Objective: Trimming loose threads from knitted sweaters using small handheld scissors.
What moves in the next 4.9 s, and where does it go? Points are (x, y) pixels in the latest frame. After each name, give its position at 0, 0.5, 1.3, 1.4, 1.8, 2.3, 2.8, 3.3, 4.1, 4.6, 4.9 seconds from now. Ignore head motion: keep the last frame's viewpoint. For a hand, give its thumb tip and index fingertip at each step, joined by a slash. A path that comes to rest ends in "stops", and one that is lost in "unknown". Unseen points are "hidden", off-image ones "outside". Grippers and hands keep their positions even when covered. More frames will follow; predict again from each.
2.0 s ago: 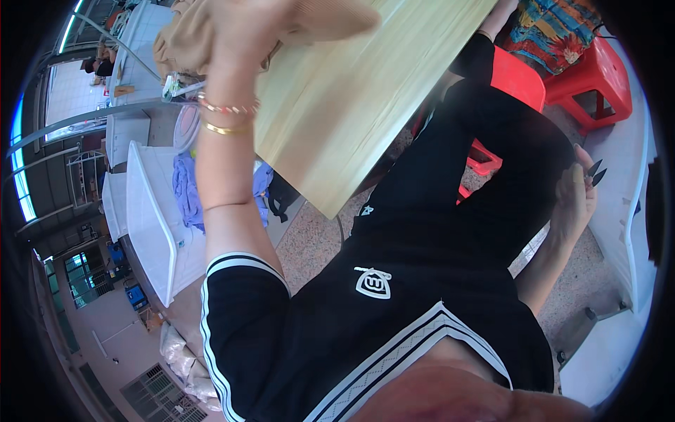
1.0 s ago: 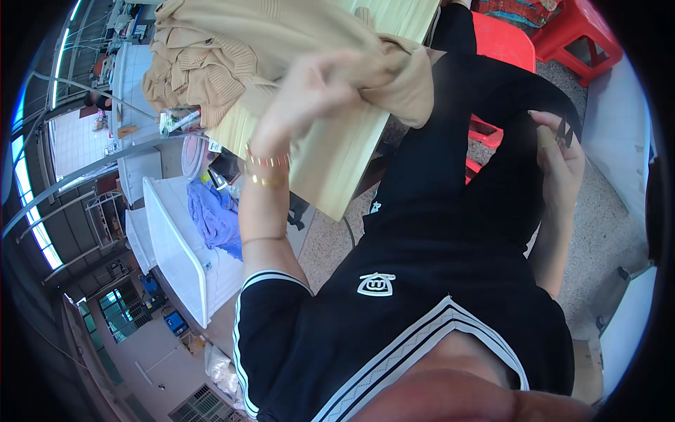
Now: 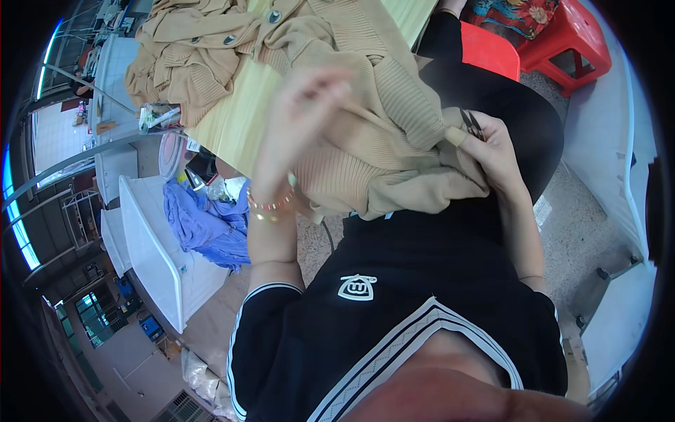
beige knitted cardigan: (374, 127) (425, 130) (394, 151) (387, 148) (385, 153) (383, 158) (382, 164) (389, 156) (389, 155) (390, 163) (396, 154)
small thread snips: (474, 127) (595, 280) (431, 107) (419, 105) (402, 104) (442, 139) (398, 131) (371, 104) (353, 105) (355, 109) (383, 107)
left hand: (339, 95)/(340, 77) (309, 51)/(305, 38) (338, 101)/(329, 72) (335, 101)/(328, 73) (355, 95)/(351, 83) (347, 121)/(353, 112) (338, 121)/(339, 114) (340, 115)/(341, 107) (335, 112)/(342, 104) (337, 107)/(345, 104) (331, 116)/(316, 94)
right hand: (447, 136)/(439, 127) (584, 280)/(580, 259) (416, 120)/(413, 78) (405, 121)/(399, 78) (403, 117)/(389, 80) (421, 146)/(401, 129) (389, 149)/(383, 120) (382, 113)/(364, 90) (367, 107)/(352, 92) (364, 108)/(353, 98) (408, 68)/(399, 43)

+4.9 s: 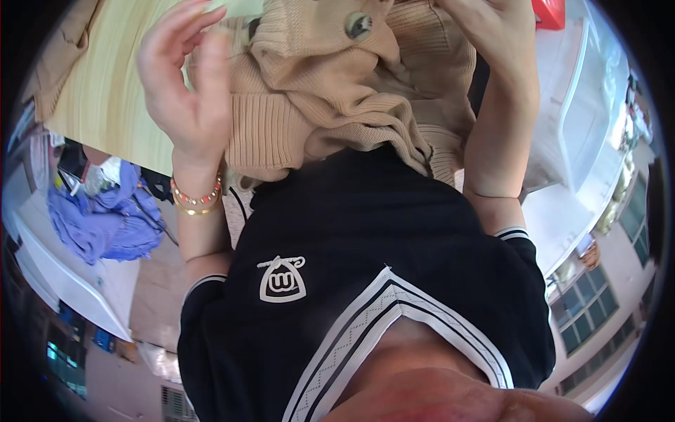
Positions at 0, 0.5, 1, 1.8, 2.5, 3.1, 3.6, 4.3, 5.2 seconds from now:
beige knitted cardigan: (343, 90) (318, 99) (323, 106) (354, 110) (351, 112) (345, 115) (341, 115) (343, 112) (296, 115)
small thread snips: (322, 19) (390, 27) (363, 58) (349, 33) (346, 48) (352, 62) (334, 64) (333, 55) (379, 65)
left hand: (230, 37)/(206, 5) (197, 107)/(210, 80) (274, 7)/outside (301, 47)/(299, 36) (302, 84)/(302, 78) (277, 66)/(277, 65) (276, 67)/(274, 60) (270, 45)/(266, 32) (172, 175)/(179, 148)
right hand: outside (368, 47)/outside (361, 77)/(351, 44) (348, 49)/(338, 3) (364, 66)/(346, 22) (358, 80)/(353, 37) (350, 79)/(334, 41) (362, 66)/(343, 35) (362, 80)/(346, 0)

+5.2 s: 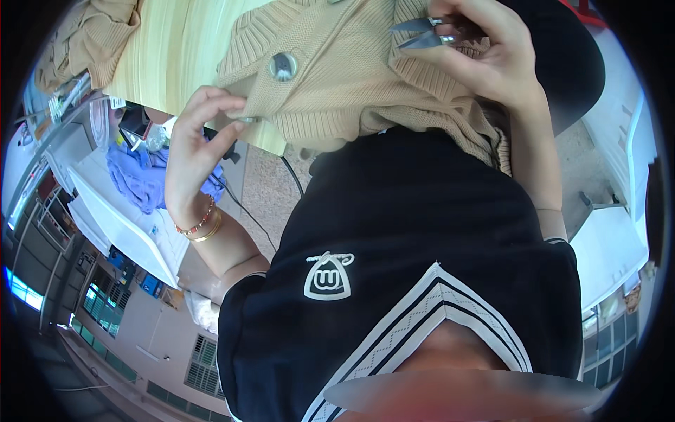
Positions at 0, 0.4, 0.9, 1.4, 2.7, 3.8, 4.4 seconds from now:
beige knitted cardigan: (353, 79) (369, 92) (384, 91) (380, 94) (375, 99) (377, 83) (376, 89)
small thread snips: (435, 32) (402, 41) (414, 36) (376, 42) (353, 61) (401, 19) (374, 34)
left hand: (231, 131)/(238, 106) (288, 49)/(279, 33) (334, 63)/(336, 46) (327, 78)/(320, 69) (318, 63)/(303, 38) (292, 123)/(311, 100) (299, 125)/(319, 104)
right hand: (419, 47)/outside (410, 61)/outside (409, 58)/outside (393, 71)/(362, 14) (376, 64)/(357, 37) (392, 46)/(379, 6) (373, 52)/(360, 17)

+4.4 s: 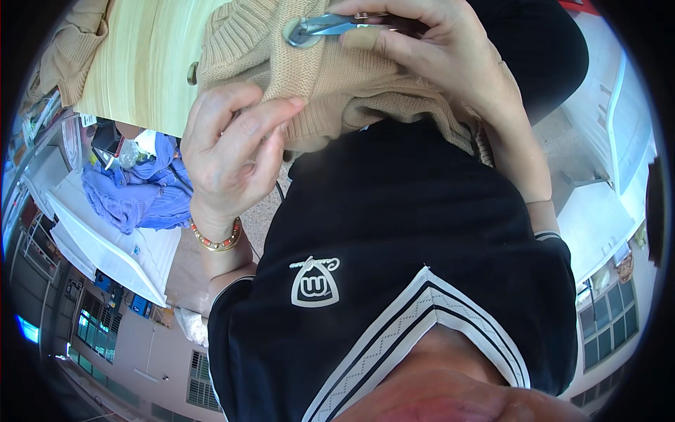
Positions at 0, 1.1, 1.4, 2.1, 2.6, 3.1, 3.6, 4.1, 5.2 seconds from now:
beige knitted cardigan: (353, 82) (360, 78) (361, 79) (361, 83) (352, 85) (348, 86) (351, 86) (357, 76) (342, 59)
small thread snips: (350, 23) (378, 16) (374, 19) (359, 35) (352, 37) (346, 36) (344, 36) (370, 4) (472, 46)
left hand: (273, 128)/(294, 103) (303, 57)/(284, 29) (304, 56)/(293, 33) (300, 61)/(290, 48) (299, 60)/(297, 51) (300, 60)/(294, 51) (302, 60)/(290, 50) (303, 61)/(286, 47) (158, 76)/(166, 56)
right hand: (350, 43)/(334, 6) (373, 35)/outside (373, 39)/(358, 1) (376, 55)/(351, 13) (369, 55)/(345, 14) (366, 54)/(344, 14) (356, 45)/(336, 12) (367, 11)/outside (461, 23)/outside

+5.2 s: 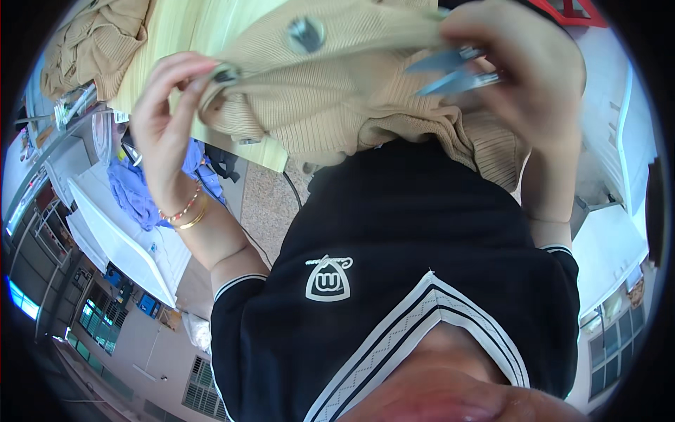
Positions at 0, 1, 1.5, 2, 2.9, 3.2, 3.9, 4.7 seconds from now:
beige knitted cardigan: (353, 84) (368, 101) (364, 107) (368, 109) (367, 110) (367, 110) (366, 110) (408, 99)
small thread snips: (464, 70) (417, 58) (388, 67) (384, 72) (385, 76) (385, 75) (390, 68) (427, 62)
left hand: (195, 88)/(203, 71) (316, 74)/(310, 56) (312, 77)/(306, 60) (318, 84)/(315, 68) unknown
right hand: (456, 48)/(448, 28) (412, 79)/(402, 37) (394, 90)/(377, 46) (390, 101)/(373, 47) (394, 105)/(377, 53) (392, 104)/(376, 52) (400, 94)/(383, 50) (483, 75)/(484, 30)

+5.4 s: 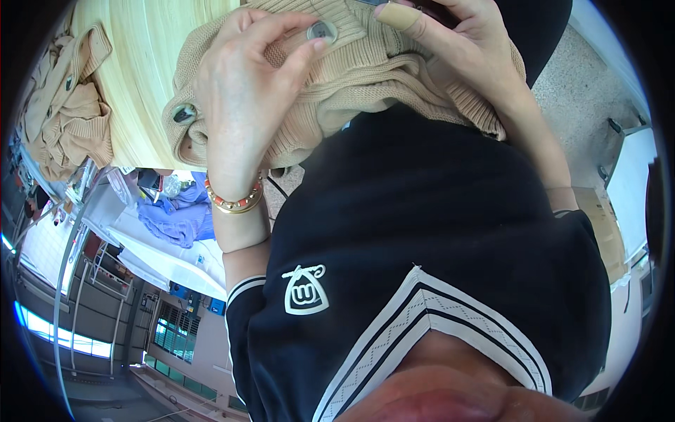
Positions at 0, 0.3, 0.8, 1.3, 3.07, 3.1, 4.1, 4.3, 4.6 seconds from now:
beige knitted cardigan: (348, 79) (351, 80) (350, 80) (339, 82) (337, 87) (336, 87) (339, 88) (336, 83) (341, 71)
small thread snips: (378, 3) (383, 5) (384, 13) (372, 27) (360, 37) (360, 37) (350, 42) (360, 21) outside
left hand: (307, 45)/(301, 21) (317, 46)/(309, 27) (312, 51)/(301, 36) (310, 50)/(300, 34) (296, 59)/(290, 43) (296, 59)/(289, 42) (291, 60)/(283, 42) (298, 52)/(278, 24) (315, 50)/(311, 8)
right hand: (379, 18)/outside (382, 25)/outside (383, 36)/outside (391, 53)/(362, 2) (382, 57)/(352, 15) (381, 56)/(352, 14) (353, 38)/(348, 15) (375, 39)/outside (395, 7)/outside

